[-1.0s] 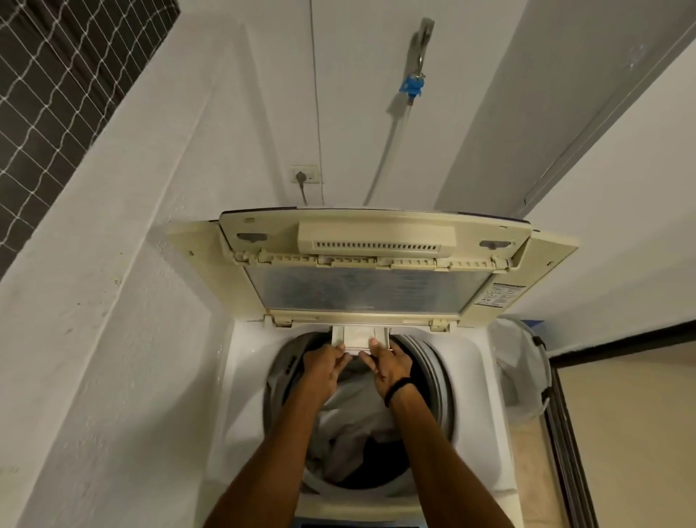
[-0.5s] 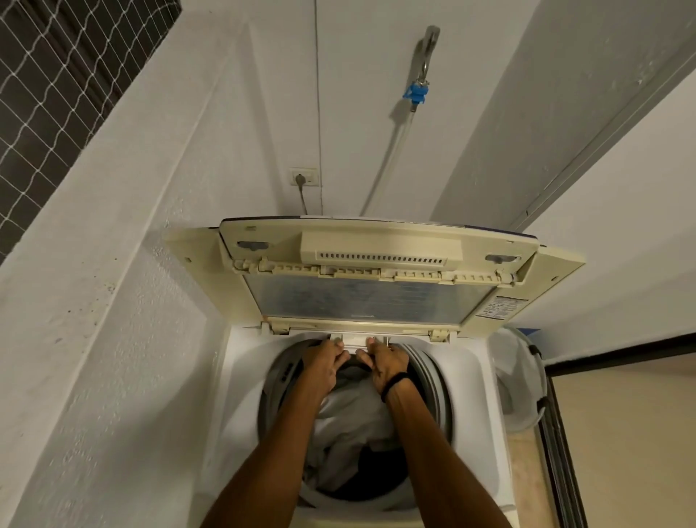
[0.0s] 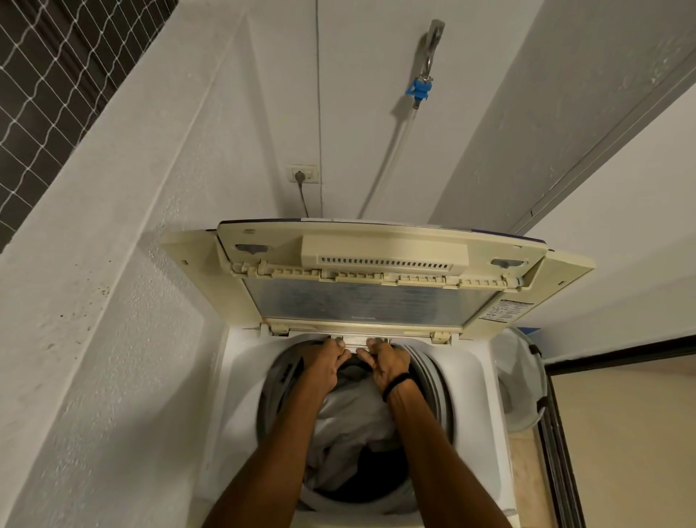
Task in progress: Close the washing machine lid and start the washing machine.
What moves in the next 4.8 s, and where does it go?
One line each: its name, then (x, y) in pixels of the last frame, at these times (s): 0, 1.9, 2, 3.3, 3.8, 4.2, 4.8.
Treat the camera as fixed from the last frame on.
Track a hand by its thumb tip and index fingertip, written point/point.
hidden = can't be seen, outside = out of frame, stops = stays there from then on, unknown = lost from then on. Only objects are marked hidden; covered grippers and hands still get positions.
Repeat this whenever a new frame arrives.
left hand: (343, 346)/(350, 344) (341, 346)/(337, 342) (338, 346)/(334, 343) (342, 348)/(343, 341) (340, 351)/(341, 347) (329, 295)/(329, 278) (352, 255)/(339, 248)
right hand: (368, 345)/(371, 340) (373, 351)/(373, 340) (372, 351)/(374, 338) (371, 343)/(379, 340) (362, 343)/(363, 352) (353, 328)/(353, 331) (370, 260)/(395, 250)

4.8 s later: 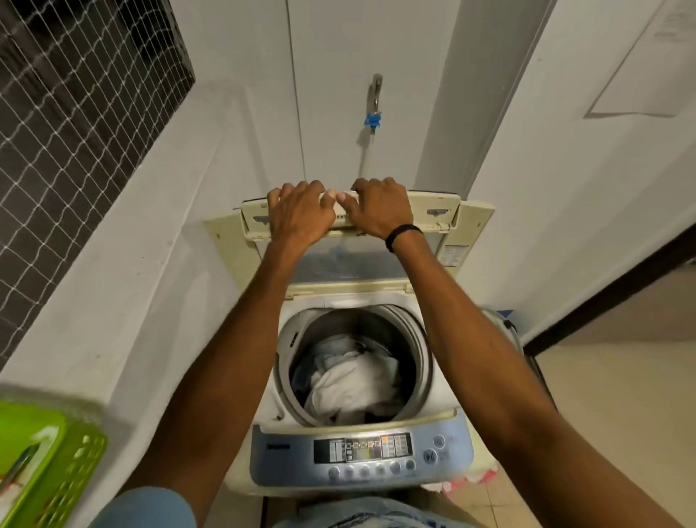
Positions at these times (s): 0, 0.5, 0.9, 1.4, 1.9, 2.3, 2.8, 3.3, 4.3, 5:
folding washing machine lid with window: (348, 242) (347, 294) (353, 337) (352, 344) stops
left hand: (329, 191)/(322, 197) (337, 310)/(328, 310) (345, 416)/(335, 406) (333, 427)/(336, 414) (331, 439)/(337, 419) (342, 454)/(331, 409) (361, 469)/(334, 423) (372, 497)/(324, 435) (348, 497)/(310, 446) (348, 498)/(310, 447)
right hand: (340, 192)/(357, 195) (345, 314)/(362, 309) (349, 419)/(360, 400) (373, 428)/(359, 420) (371, 422)/(361, 417) (378, 444)/(368, 408) (398, 482)/(392, 444) (418, 511)/(430, 466) (412, 514)/(424, 467) (424, 507)/(438, 460)

